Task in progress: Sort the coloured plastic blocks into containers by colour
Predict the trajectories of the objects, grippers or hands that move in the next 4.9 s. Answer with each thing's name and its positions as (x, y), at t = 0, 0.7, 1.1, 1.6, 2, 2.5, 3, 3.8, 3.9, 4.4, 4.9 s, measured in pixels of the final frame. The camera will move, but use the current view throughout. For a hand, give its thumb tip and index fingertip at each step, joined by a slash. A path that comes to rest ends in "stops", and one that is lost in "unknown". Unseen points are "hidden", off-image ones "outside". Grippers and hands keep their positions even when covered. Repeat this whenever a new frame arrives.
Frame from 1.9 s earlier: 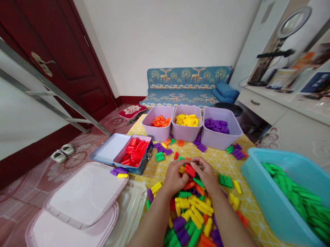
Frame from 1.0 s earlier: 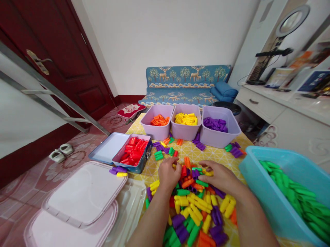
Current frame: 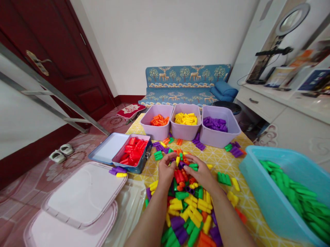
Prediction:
handful of purple blocks: hidden hidden hidden (180, 166) (180, 166) (185, 165) (185, 163) (178, 166) (178, 166) (180, 163) (189, 135)
left hand: (175, 162)/(176, 155) (174, 158)/(172, 152) (175, 156)/(172, 151) (169, 158)/(172, 155) (170, 165)/(175, 155) (177, 165)/(182, 157) (174, 154)/(179, 154) (166, 153)/(180, 151) (165, 152)/(179, 150) (169, 154)/(180, 151) (167, 153)/(174, 155)
right hand: (185, 167)/(184, 156) (201, 167)/(198, 164) (185, 163)/(184, 160) (191, 167)/(194, 174) (179, 173)/(174, 163) (183, 169)/(179, 161) (184, 163)/(181, 158) (178, 170)/(174, 160) (177, 169)/(175, 160) (179, 165)/(177, 158) (184, 138)/(185, 134)

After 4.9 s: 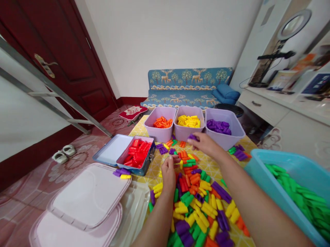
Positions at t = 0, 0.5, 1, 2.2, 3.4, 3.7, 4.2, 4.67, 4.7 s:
pile of mixed coloured blocks: (196, 202) (196, 202) (192, 206) (199, 191) (188, 182) stops
handful of purple blocks: (193, 138) (189, 118) stops
small cluster of purple blocks: (121, 172) (121, 172) (121, 172) (121, 172) hidden hidden (128, 176) stops
left hand: (172, 156)/(178, 157) (173, 156)/(179, 158) (171, 156)/(178, 157) outside/(175, 199) (131, 181)/(129, 175) (132, 178)/(124, 167) (131, 178)/(130, 174) stops
right hand: (188, 140)/(189, 136) (195, 152)/(197, 146) (196, 217)/(191, 186) (229, 224)/(240, 197) (196, 187)/(195, 173) (197, 187)/(193, 176) (197, 187)/(193, 179) stops

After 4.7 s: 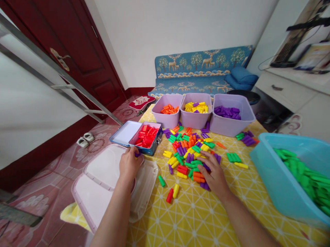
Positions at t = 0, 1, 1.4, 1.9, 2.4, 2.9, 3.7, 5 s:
small cluster of purple blocks: (137, 154) (135, 155) (139, 159) (181, 150) (184, 145) (185, 147) (185, 146) hidden
bunch of purple blocks: hidden hidden hidden hidden (195, 145) (200, 143) (198, 147) (203, 147)
left hand: (141, 156)/(140, 153) (138, 154)/(141, 152) (141, 160)/(145, 158) (180, 153)/(185, 146) (184, 149)/(186, 142) (184, 150)/(188, 143) (191, 153)/(190, 144) (194, 155)/(196, 149)
right hand: (199, 165)/(196, 159) (199, 165)/(196, 159) (199, 165)/(196, 159) (199, 164)/(196, 159) (200, 155)/(197, 146) (198, 144)/(195, 140) (197, 150)/(194, 144) (205, 149)/(205, 146)

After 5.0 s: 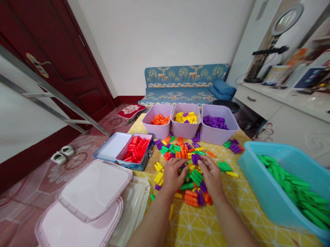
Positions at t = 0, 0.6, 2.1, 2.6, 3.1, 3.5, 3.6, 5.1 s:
bunch of purple blocks: (196, 158) (219, 121) hidden hidden hidden hidden hidden hidden
handful of orange blocks: hidden hidden (180, 158) (183, 158) (181, 157) (163, 120) (161, 115) (154, 112)
left hand: (187, 167)/(189, 160) (186, 168)/(189, 162) (175, 160)/(172, 151) (176, 159)/(177, 153) (178, 159)/(178, 154) (165, 124)/(161, 120) (164, 118)/(158, 112) (155, 117)/(146, 108)
right hand: (198, 160)/(197, 157) (218, 130)/(221, 124) (189, 163)/(185, 153) (191, 158)/(188, 154) (190, 160)/(189, 157) (189, 160)/(188, 157) stops

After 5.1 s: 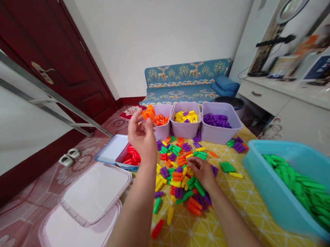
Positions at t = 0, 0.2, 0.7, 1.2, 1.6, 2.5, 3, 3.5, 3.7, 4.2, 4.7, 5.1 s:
handful of orange blocks: (148, 113) (161, 120) hidden hidden hidden hidden hidden hidden hidden hidden hidden hidden
handful of green blocks: hidden hidden hidden (182, 160) (185, 161) (183, 160) (184, 159) (189, 156) (197, 152) (285, 157) hidden hidden
bunch of green blocks: hidden hidden hidden hidden hidden hidden hidden hidden (185, 157) (186, 158) (189, 162) (197, 154)
left hand: (150, 119)/(141, 109) (162, 123)/(158, 114) (181, 153)/(178, 141) (184, 164)/(187, 152) (184, 166)/(188, 153) (185, 160)/(186, 153) (185, 162)/(185, 154) (185, 161)/(186, 155) (183, 159)/(184, 156) (183, 159)/(185, 155) (184, 159)/(189, 159) (180, 161)/(183, 156)
right hand: (189, 163)/(187, 160) (188, 162)/(187, 160) (194, 158)/(192, 157) (192, 159)/(191, 155) (186, 163)/(184, 157) (188, 166)/(186, 157) (187, 164)/(187, 159) (189, 162)/(191, 158) (202, 154)/(204, 151) (285, 155)/(276, 151) (187, 164)/(186, 154) (203, 154)/(204, 148)

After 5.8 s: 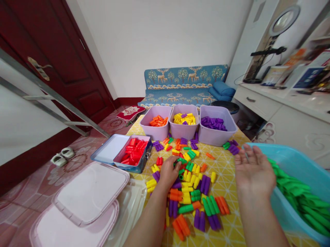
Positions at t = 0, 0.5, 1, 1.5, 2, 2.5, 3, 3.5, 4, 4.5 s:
green plastic block: hidden hidden hidden hidden (184, 171) (187, 170) (196, 162) (244, 147) hidden hidden
green plastic block: hidden hidden hidden hidden hidden hidden hidden (178, 166) (178, 160) (185, 163)
left hand: (180, 163)/(182, 159) (174, 155)/(179, 153) (167, 152)/(174, 151) (182, 164)/(180, 152) (179, 162)/(181, 153) (177, 158)/(178, 151) (183, 164)/(182, 157) (181, 170)/(183, 156) (179, 166)/(180, 153) (185, 164)/(184, 157)
right hand: (260, 153)/(251, 149) (186, 165)/(184, 162) (192, 164)/(190, 154) (193, 168)/(190, 151) (187, 167)/(183, 153) (186, 176)/(182, 163) (196, 163)/(193, 159) (240, 149)/(244, 151) (220, 150)/(218, 146) (190, 162)/(187, 163)

